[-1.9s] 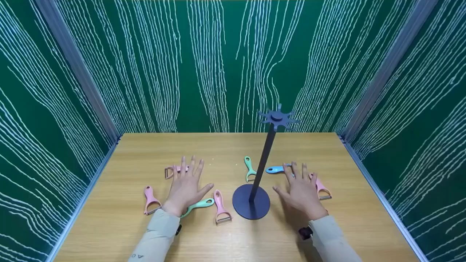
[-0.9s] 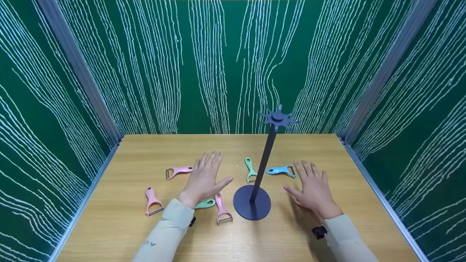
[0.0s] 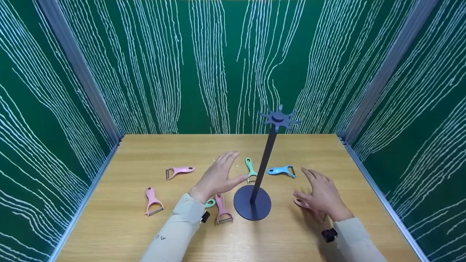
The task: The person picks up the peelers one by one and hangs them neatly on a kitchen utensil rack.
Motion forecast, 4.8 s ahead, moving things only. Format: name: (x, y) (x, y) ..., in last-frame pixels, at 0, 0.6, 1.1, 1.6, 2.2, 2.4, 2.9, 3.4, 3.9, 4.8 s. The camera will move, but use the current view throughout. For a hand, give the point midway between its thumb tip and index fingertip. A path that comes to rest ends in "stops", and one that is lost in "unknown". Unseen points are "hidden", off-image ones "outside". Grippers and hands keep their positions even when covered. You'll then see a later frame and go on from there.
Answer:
pink peeler: (303, 205) (303, 205) (303, 205) (303, 205) (306, 206) (306, 206) (305, 203) (304, 194) (301, 184) (295, 169)
left hand: (254, 163) (266, 167) (274, 173) stops
right hand: (307, 179) (313, 189) (316, 197) (317, 203) (316, 205) (315, 205) (315, 204) (313, 195) (310, 184) (305, 170)

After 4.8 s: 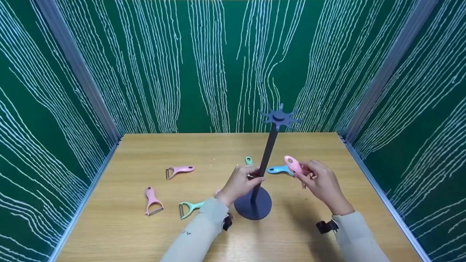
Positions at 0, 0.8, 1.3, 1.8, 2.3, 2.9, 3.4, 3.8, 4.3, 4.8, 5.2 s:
pink peeler: (296, 168) (298, 160) (299, 157) (301, 153) (302, 147) (298, 141) (290, 144) (290, 144) (285, 143) stops
right hand: (306, 169) (307, 160) (306, 158) (308, 154) (309, 149) (305, 141) (296, 145) (296, 146) (306, 144) (316, 145) (319, 147)

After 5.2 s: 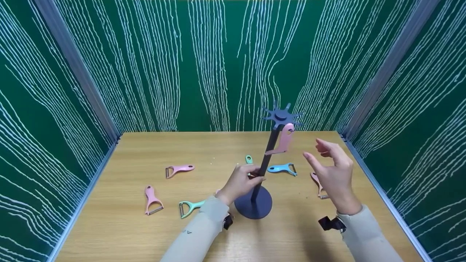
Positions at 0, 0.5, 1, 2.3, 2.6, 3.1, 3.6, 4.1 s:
right hand: (320, 146) (324, 151) (324, 154) (328, 164) (329, 167) (333, 170) (331, 170) (329, 174)

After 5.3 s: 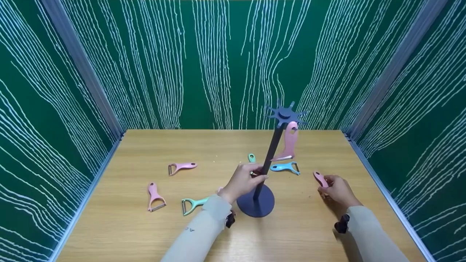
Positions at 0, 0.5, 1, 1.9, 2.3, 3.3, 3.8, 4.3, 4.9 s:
pink peeler: (323, 181) (321, 183) (322, 181) (320, 175) (317, 174) (316, 167) (316, 161) (317, 156) (318, 152)
right hand: (332, 182) (331, 183) (331, 180) (329, 174) (326, 172) (325, 166) (325, 161) (326, 156) (327, 153)

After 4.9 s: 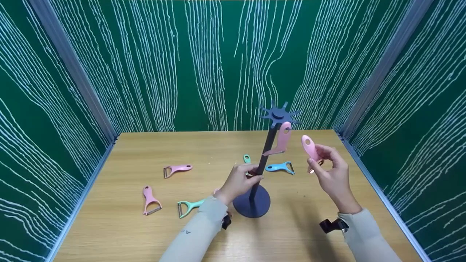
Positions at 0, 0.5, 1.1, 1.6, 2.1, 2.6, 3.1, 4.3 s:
pink peeler: (312, 151) (311, 148) (311, 141) (310, 136) (303, 134) (297, 136) (287, 140) (279, 142)
right hand: (321, 151) (321, 148) (322, 142) (321, 137) (314, 135) (307, 137) (297, 141) (306, 148)

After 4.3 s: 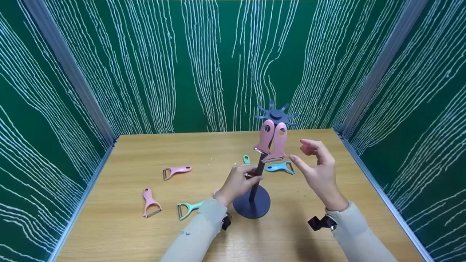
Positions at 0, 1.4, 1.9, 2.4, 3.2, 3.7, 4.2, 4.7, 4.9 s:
right hand: (305, 147) (299, 152) (294, 147) (293, 147) (290, 156) (290, 159) (290, 163) (288, 169) (287, 171)

